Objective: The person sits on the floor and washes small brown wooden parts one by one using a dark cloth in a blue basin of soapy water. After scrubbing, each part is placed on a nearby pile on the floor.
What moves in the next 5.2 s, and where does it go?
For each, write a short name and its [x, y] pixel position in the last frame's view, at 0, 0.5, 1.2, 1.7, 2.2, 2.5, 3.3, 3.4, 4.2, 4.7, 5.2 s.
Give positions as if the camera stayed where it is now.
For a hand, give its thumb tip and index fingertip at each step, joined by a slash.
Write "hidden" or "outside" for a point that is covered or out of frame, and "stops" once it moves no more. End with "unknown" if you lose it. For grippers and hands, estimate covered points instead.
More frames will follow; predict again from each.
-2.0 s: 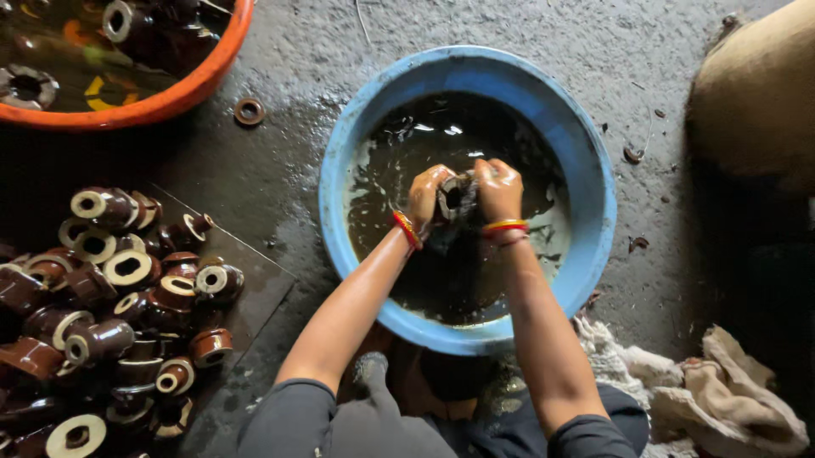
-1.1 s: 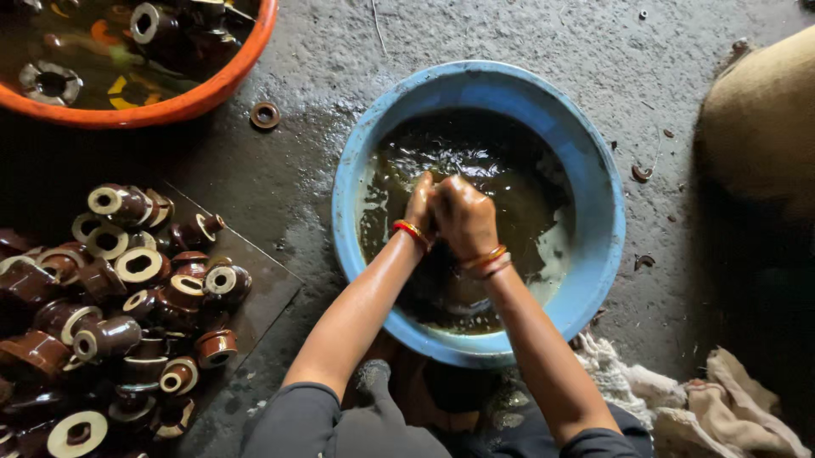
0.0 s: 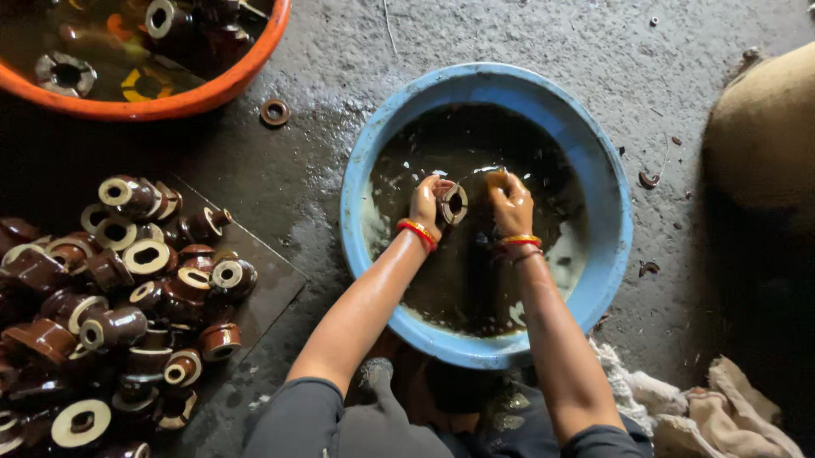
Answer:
brown part with chipped cream rim: [452, 202] [447, 203] [448, 199] [455, 205] [461, 197] [450, 205] [460, 190] [464, 186] [500, 153] [302, 126] [58, 179]
dark scrubbing cloth: [494, 184] [496, 192] [500, 202] [460, 231] [475, 210] [493, 207] hidden hidden [503, 216] [507, 226] [505, 236]
left hand: [437, 168]/[455, 178] [452, 181]/[458, 187] [420, 162]/[452, 175] [442, 157]/[463, 189] [460, 171]/[478, 178] [450, 176]/[454, 179] [463, 197]/[473, 195] [465, 191]/[469, 196] [472, 147]/[486, 148] [322, 134]/[313, 131] [71, 183]/[58, 179]
right hand: [482, 179]/[483, 171] [450, 166]/[462, 182] [483, 200]/[498, 186] [448, 230]/[449, 206] [470, 217]/[473, 192] [478, 192]/[505, 173] [482, 173]/[479, 177] [493, 168]/[485, 172] [529, 188]/[526, 184] [524, 186]/[522, 190] [520, 211]/[517, 210]

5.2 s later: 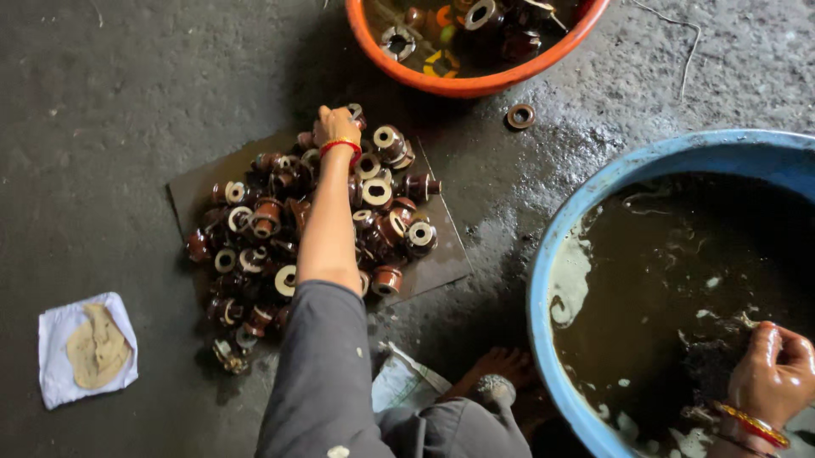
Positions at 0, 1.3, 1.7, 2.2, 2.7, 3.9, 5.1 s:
dark scrubbing cloth: [719, 356] [795, 362] [754, 352] [741, 351] [724, 351] [793, 357] [662, 304]
left hand: [358, 124]/[352, 118] [699, 339]/[712, 323] [604, 362]/[605, 355] [606, 307]/[615, 290] [595, 305]/[605, 287] [583, 366]/[588, 342] [644, 232]/[663, 276]
right hand: [762, 340]/[758, 337] [802, 374]/outside [773, 360]/[802, 345] [770, 356]/[791, 343] [754, 361]/[769, 348] [787, 363]/[803, 343] [640, 305]/[684, 287]

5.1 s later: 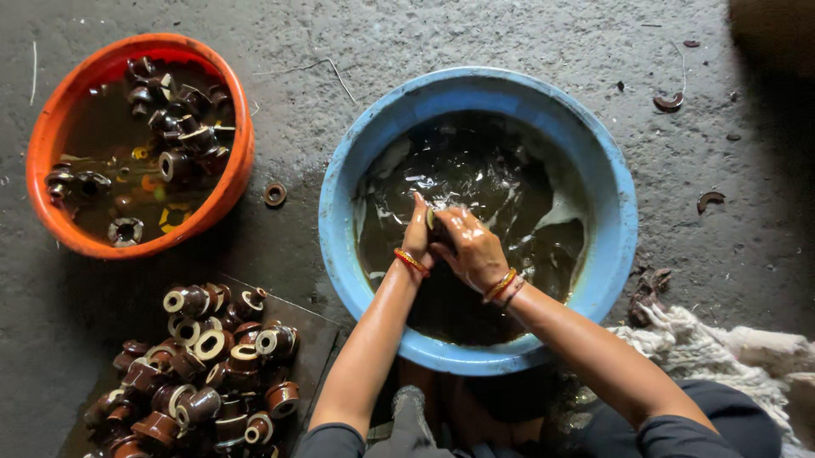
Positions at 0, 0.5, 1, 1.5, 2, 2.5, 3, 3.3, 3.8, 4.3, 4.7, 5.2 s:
dark scrubbing cloth: [442, 233] [480, 203] [468, 203] [457, 199] [476, 212] [499, 198] [514, 187] [515, 196] [525, 205] [539, 189] [554, 185] [541, 191]
round brown part with ring face: [433, 221] [450, 204] [450, 202] [450, 201] [435, 196] [462, 184] [243, 260] hidden hidden hidden hidden hidden
left hand: [415, 193]/[452, 206] [443, 197]/[446, 191] [442, 197]/[439, 210] [446, 204]/[462, 199] [404, 185]/[434, 172] [468, 183]/[472, 180] [252, 256]/[246, 260] [174, 308]/[163, 314] [143, 292]/[161, 315] [426, 200]/[413, 196] [520, 256]/[512, 247] [443, 296]/[446, 290]
right hand: [436, 245]/[439, 213] [460, 198]/[467, 187] [463, 215]/[459, 190] [460, 194]/[460, 188] [513, 166]/[494, 179] [533, 159]/[521, 156] [541, 138]/[536, 151] [542, 157]/[536, 172] [545, 163]/[540, 177] [572, 142]/[571, 150] [592, 145]/[586, 155] [577, 149]/[573, 162]

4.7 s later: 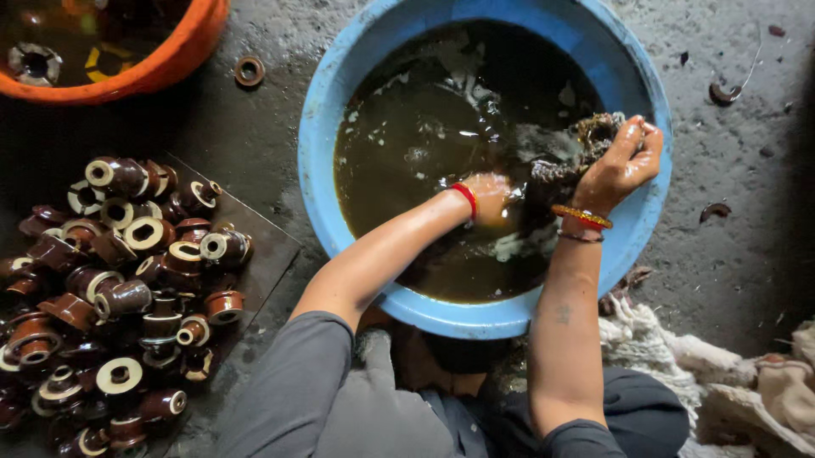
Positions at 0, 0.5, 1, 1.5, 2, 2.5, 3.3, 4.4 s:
dark scrubbing cloth: [576, 153] [560, 156] [554, 156] [540, 150] [544, 143] [518, 139] hidden hidden
handful of small brown parts: hidden hidden hidden hidden [435, 206] [421, 156] [419, 158] [466, 161]
left hand: [506, 216]/[500, 203] [416, 235]/[420, 229] [409, 204]/[418, 191] [395, 236]/[408, 229] [435, 229]/[451, 211] [417, 132]/[434, 140] [387, 126]/[429, 114] [435, 179]/[437, 142]
right hand: [636, 120]/[624, 129] [619, 119]/[607, 133] [599, 113]/[590, 128] [538, 130]/[548, 138] [530, 133]/[541, 139] [497, 145]/[511, 127] [510, 124]/[484, 120] [520, 139]/[475, 115]

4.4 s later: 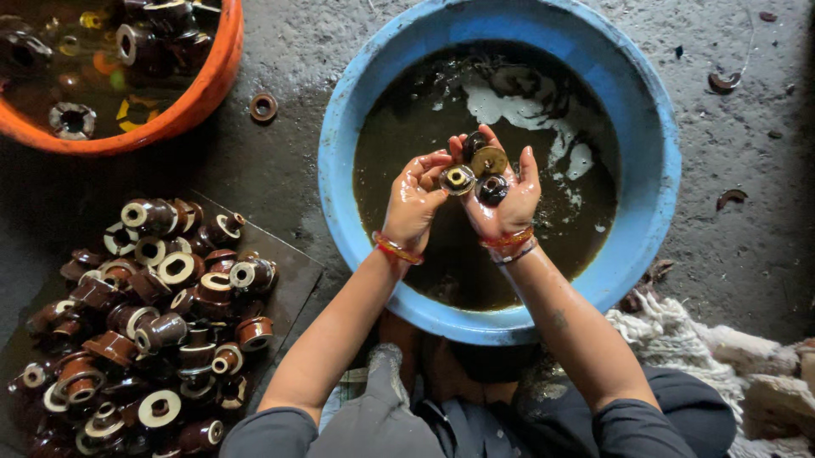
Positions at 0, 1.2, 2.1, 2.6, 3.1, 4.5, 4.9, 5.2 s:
handful of small brown parts: [478, 172] [372, 183] hidden hidden [392, 181] [441, 157] [443, 159] [436, 162]
left hand: [449, 191]/[448, 156] [367, 184]/[375, 173] [358, 157]/[375, 164] [348, 162]/[365, 164] [385, 176]/[388, 163] [438, 163]/[433, 153] [450, 161]/[449, 136] [429, 155]/[435, 143]
right hand: [528, 145]/[482, 127] [423, 189]/[421, 168] [371, 183]/[371, 176] [380, 162]/[379, 166] [402, 190]/[405, 160] [442, 174]/[439, 152] [441, 176]/[440, 155] [431, 177]/[440, 160]

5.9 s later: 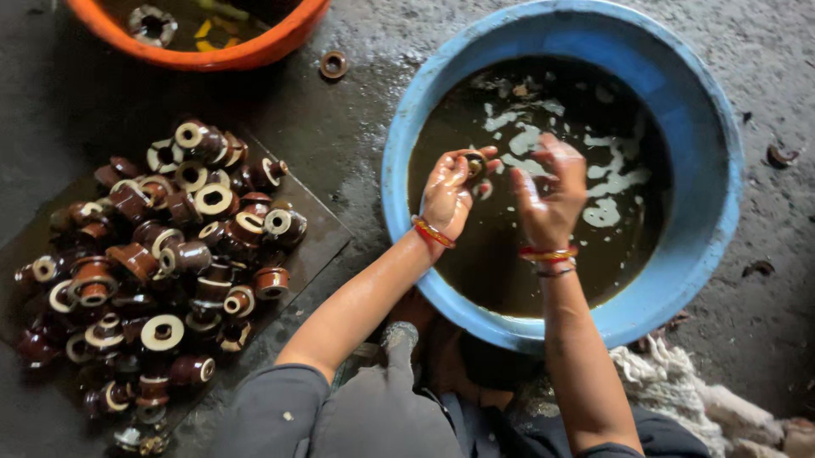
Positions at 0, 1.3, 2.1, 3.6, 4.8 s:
handful of small brown parts: [474, 168] [476, 170] [485, 178] [435, 147] hidden
left hand: [460, 158]/[468, 153] [465, 166]/[482, 165] [475, 180]/[484, 174] [426, 144]/[436, 141] unknown
right hand: [518, 172]/[533, 153] [490, 177]/[492, 173] [498, 177]/[498, 172] [452, 158]/[463, 150] unknown

